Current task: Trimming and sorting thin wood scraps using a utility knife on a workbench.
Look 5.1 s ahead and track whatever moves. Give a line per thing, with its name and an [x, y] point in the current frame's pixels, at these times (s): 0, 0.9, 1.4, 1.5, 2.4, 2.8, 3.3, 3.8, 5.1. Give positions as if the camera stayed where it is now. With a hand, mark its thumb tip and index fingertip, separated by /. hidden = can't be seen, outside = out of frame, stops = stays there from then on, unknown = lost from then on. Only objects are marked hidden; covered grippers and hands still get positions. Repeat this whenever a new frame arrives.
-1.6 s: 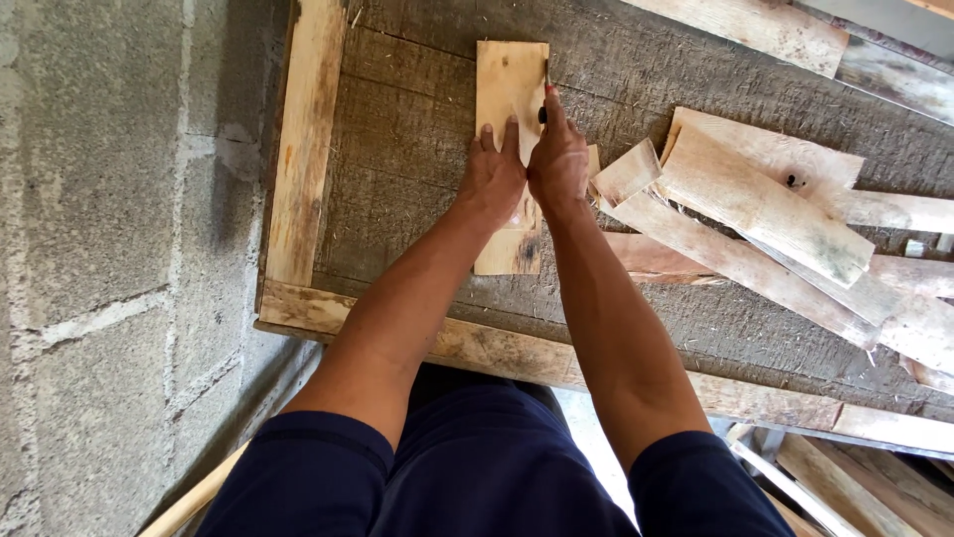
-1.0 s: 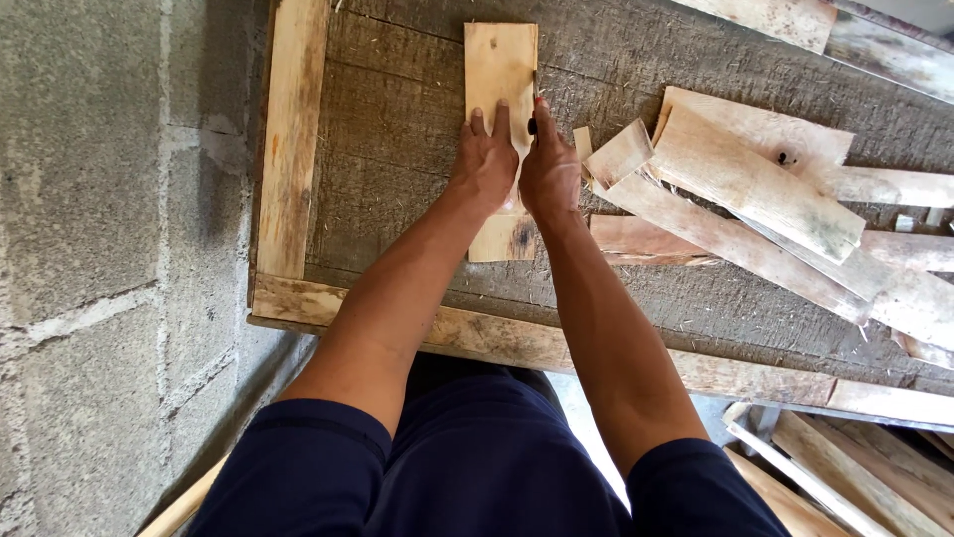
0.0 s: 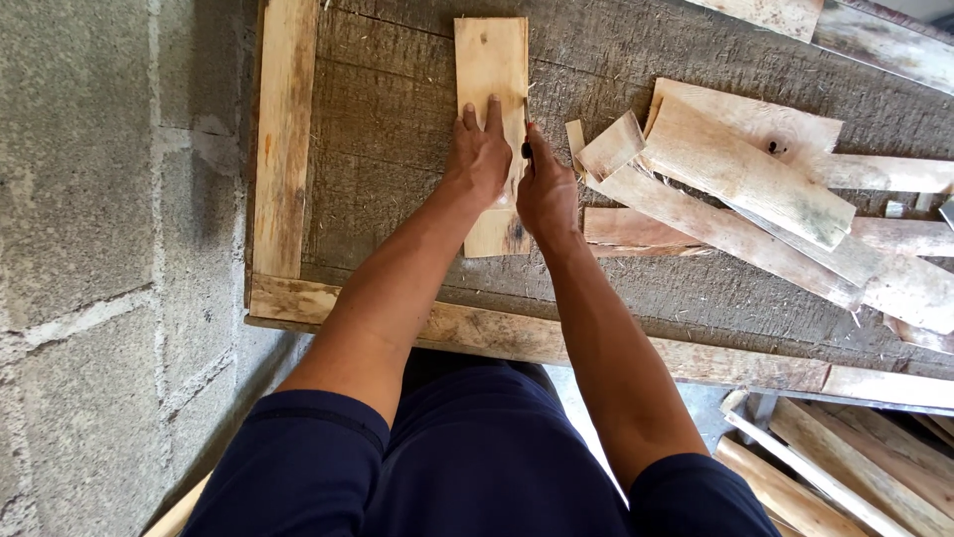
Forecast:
red utility knife: [528, 140] [528, 174] [532, 189] [532, 197] [532, 224] [534, 218] [532, 206] [526, 204] [529, 197]
short pale veneer piece: [493, 112] [492, 113] [494, 109] [495, 110] [496, 111] [495, 108] [494, 94] [486, 106] [497, 150]
long veneer piece with dark knot: [498, 233] [496, 234] [499, 231] [499, 232] [500, 233] [507, 229] [504, 215] [491, 222] [498, 49]
left hand: [475, 171]/[479, 166] [489, 199]/[478, 150] [482, 184]/[483, 140] [478, 173]/[483, 134] [493, 184]/[490, 122] [498, 183]/[469, 136] [485, 187]/[476, 139] [467, 174]/[454, 147] [493, 229]/[464, 178]
right hand: [538, 156]/[533, 125] [536, 192]/[531, 154] [541, 215]/[537, 181] [541, 220]/[538, 186] [538, 246]/[536, 211] [539, 243]/[541, 209] [535, 226]/[538, 193] [531, 227]/[533, 191] [537, 221]/[539, 187]

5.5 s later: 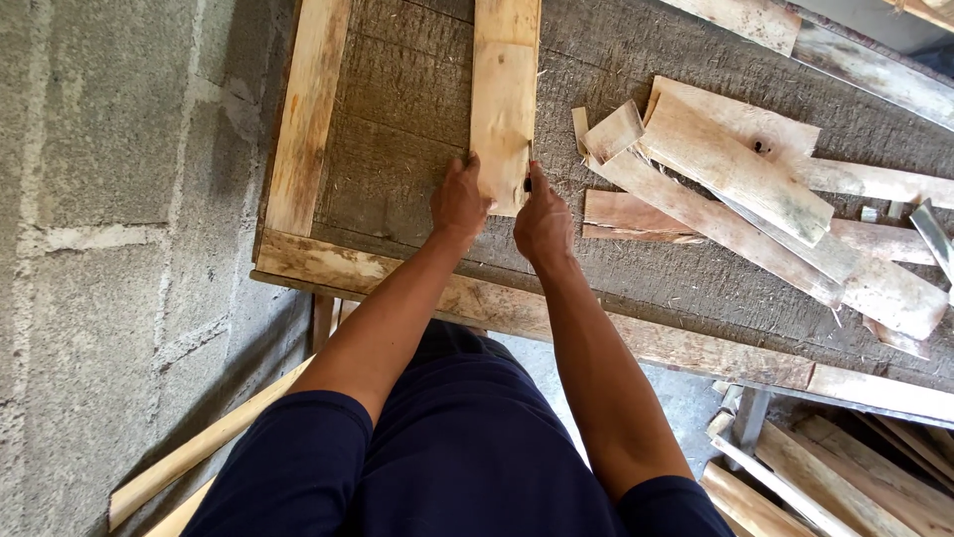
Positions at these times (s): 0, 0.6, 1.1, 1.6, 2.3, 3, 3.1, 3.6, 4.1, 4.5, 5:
left hand: [493, 204]/[469, 152] [496, 205]/[469, 150] [495, 205]/[468, 154] [495, 206]/[468, 152] [495, 207]/[468, 155] [490, 196]/[487, 148] [478, 172]/[482, 145] [464, 154]/[495, 144] [486, 204]/[475, 163] [497, 208]/[509, 148] [506, 213]/[511, 147]

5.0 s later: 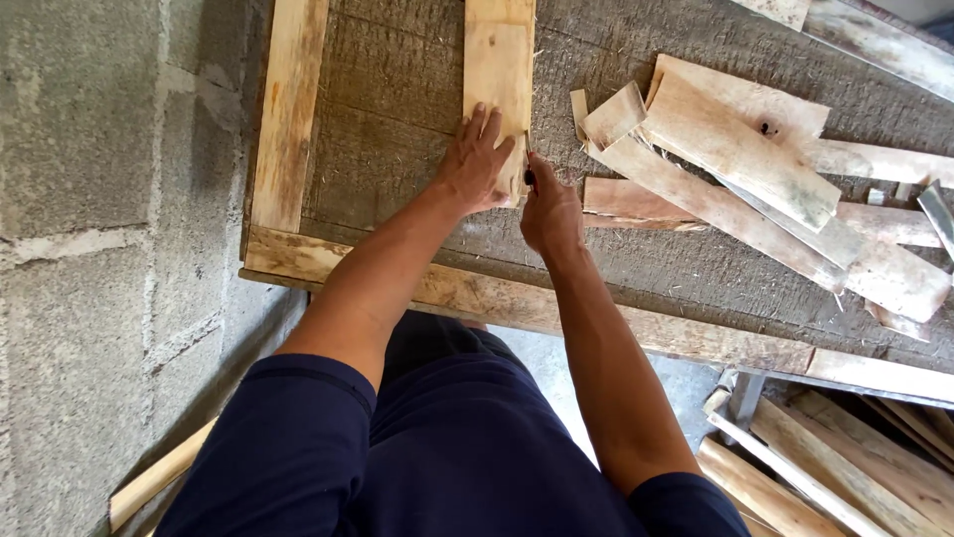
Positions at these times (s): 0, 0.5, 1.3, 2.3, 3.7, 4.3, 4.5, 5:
red utility knife: [529, 170] [529, 181] [528, 214] [544, 111] [533, 236] [573, 165] [573, 159] [584, 162]
left hand: [507, 202]/[511, 132] [507, 204]/[513, 130] [506, 205]/[510, 133] [510, 208]/[514, 135] [515, 206]/[513, 136] [499, 232]/[523, 149] [500, 224]/[514, 153] [514, 216]/[513, 147]
right hand: [538, 189]/[532, 155] [540, 204]/[535, 171] [534, 233]/[533, 201] [548, 134]/[549, 98] [542, 257]/[537, 227] [537, 195]/[545, 183] [537, 191]/[546, 176] [548, 190]/[553, 186]

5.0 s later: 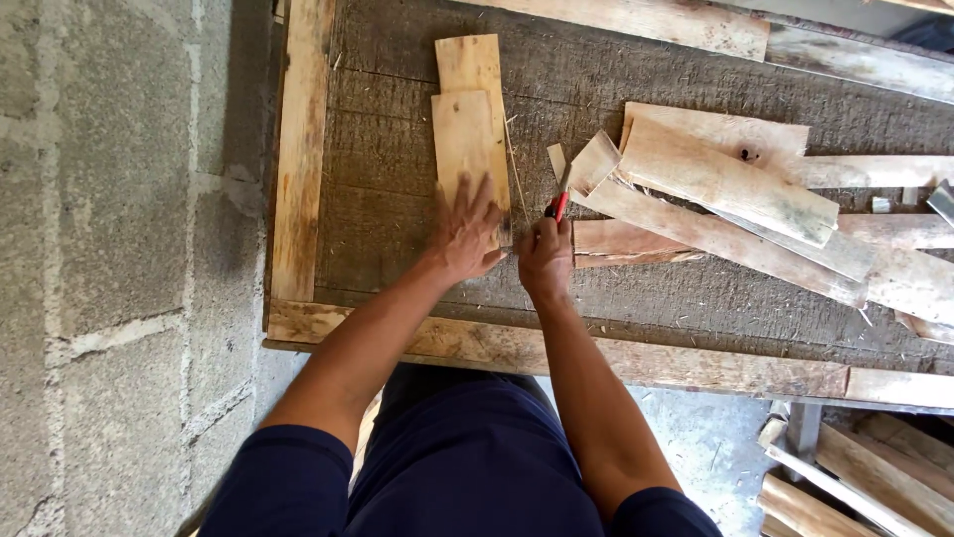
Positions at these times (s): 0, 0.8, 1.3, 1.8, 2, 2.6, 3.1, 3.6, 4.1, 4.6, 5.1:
red utility knife: [560, 203] [535, 209] [645, 235] [521, 218] [530, 223] [625, 239] [723, 308] [717, 307] [553, 250] [512, 263] [505, 268]
short pale veneer piece: [464, 172] [466, 173] [463, 174] [463, 172] [453, 180] [566, 178] [707, 229] [696, 227] stops
long veneer piece with dark knot: [471, 72] [471, 72] [471, 72] [471, 72] [471, 72] [468, 146] [482, 149] [433, 150] [418, 178] [418, 155] [377, 108]
thin wood sliver: [516, 176] [509, 148] [569, 150] stops
left hand: [501, 259]/[494, 197] [497, 252]/[496, 191] [496, 259]/[496, 193] [455, 232]/[432, 213] [450, 236]/[429, 229] [465, 224]/[461, 216] [485, 200]/[436, 166] [454, 203]/[454, 201] [468, 206]/[465, 203] [476, 197]/[476, 196] [459, 169]/[457, 161]
right hand: [530, 231]/[535, 227] [514, 234]/[511, 231] [609, 255]/[612, 246] [482, 252]/[499, 227] [477, 251]/[508, 224] [590, 261]/[603, 258] [684, 298]/[701, 298] [679, 310]/[696, 302] [545, 284]/[543, 279] [520, 272]/[520, 268] [458, 182]/[453, 117]

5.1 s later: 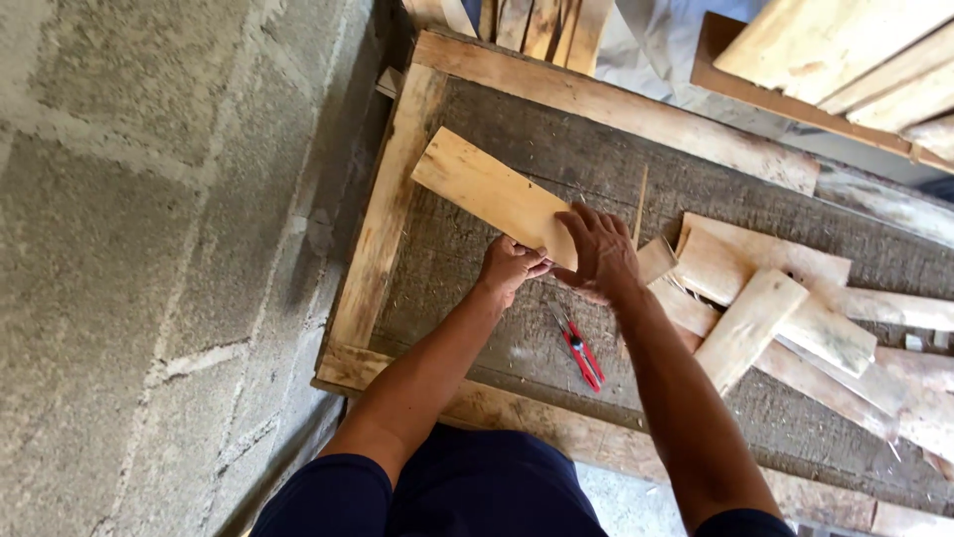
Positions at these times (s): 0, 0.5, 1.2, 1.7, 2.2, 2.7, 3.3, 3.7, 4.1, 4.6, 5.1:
long veneer piece with dark knot: [504, 197] [519, 138] [519, 121] [529, 133] [527, 132] stops
left hand: [544, 250]/[541, 240] [456, 167]/[458, 170] [432, 150]/[445, 119] [441, 132]/[451, 108] [449, 138]/[462, 76] [445, 143]/[457, 81] [450, 140]/[458, 91] stops
right hand: [554, 267]/[563, 211] [565, 201]/[566, 139] [564, 178]/[564, 119] [610, 171]/[635, 148] [616, 162]/[646, 111] [610, 161]/[634, 116] [605, 162]/[636, 111] [614, 160]/[644, 118] [620, 157]/[639, 118] stops

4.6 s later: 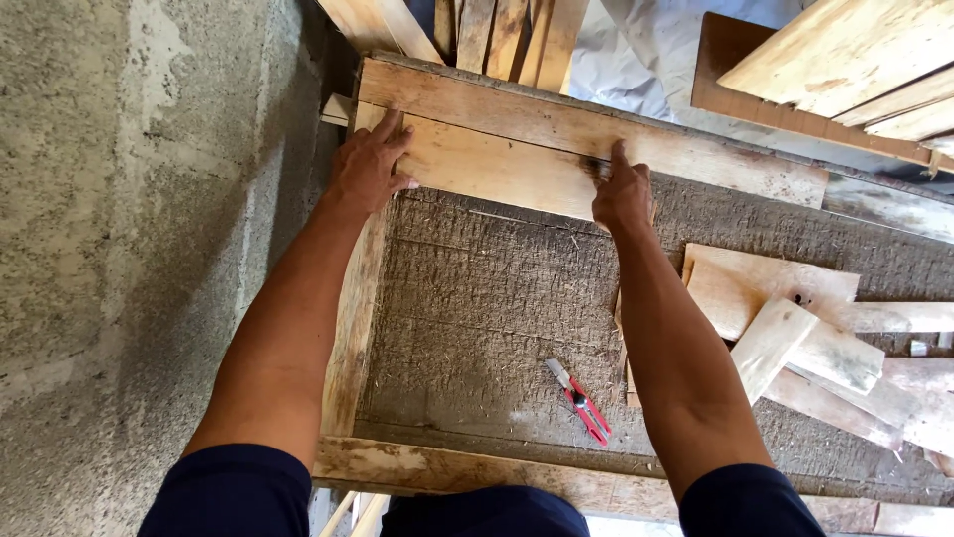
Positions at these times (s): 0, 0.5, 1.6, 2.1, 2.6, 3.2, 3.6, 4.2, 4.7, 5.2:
red utility knife: [578, 400] [578, 400] [572, 370] [650, 370] [672, 388] [678, 394] [690, 412] outside outside [722, 386]
short pale veneer piece: [766, 354] [766, 354] [766, 354] [766, 354] [766, 354] [766, 354] [766, 354] [766, 354] [766, 354] [744, 352]
long veneer piece with dark knot: [490, 167] [491, 168] [489, 151] [540, 182] stops
thin wood sliver: [641, 297] [641, 297] [641, 297] [641, 297] [653, 279] [638, 333] [692, 426] [727, 531] hidden hidden
small folded veneer scrap: [647, 294] [647, 294] [647, 294] [647, 294] [655, 282] [633, 298] [673, 384] outside hidden hidden
left hand: [411, 190]/[410, 128] [412, 188]/[408, 127] [396, 146]/[392, 95] [501, 265]/[494, 260] [641, 317]/[637, 278] [622, 322]/[623, 324] [658, 415]/[654, 404] [672, 325]/[668, 313] [644, 272]/[638, 246] [666, 275]/[647, 266]
right hand: [604, 186]/[620, 137] [603, 184]/[619, 138] [568, 391]/[582, 366] [648, 380]/[662, 374] [667, 398]/[674, 390] [668, 390]/[671, 379] [682, 410]/[691, 387] outside [771, 534]/outside [686, 398]/[764, 381]

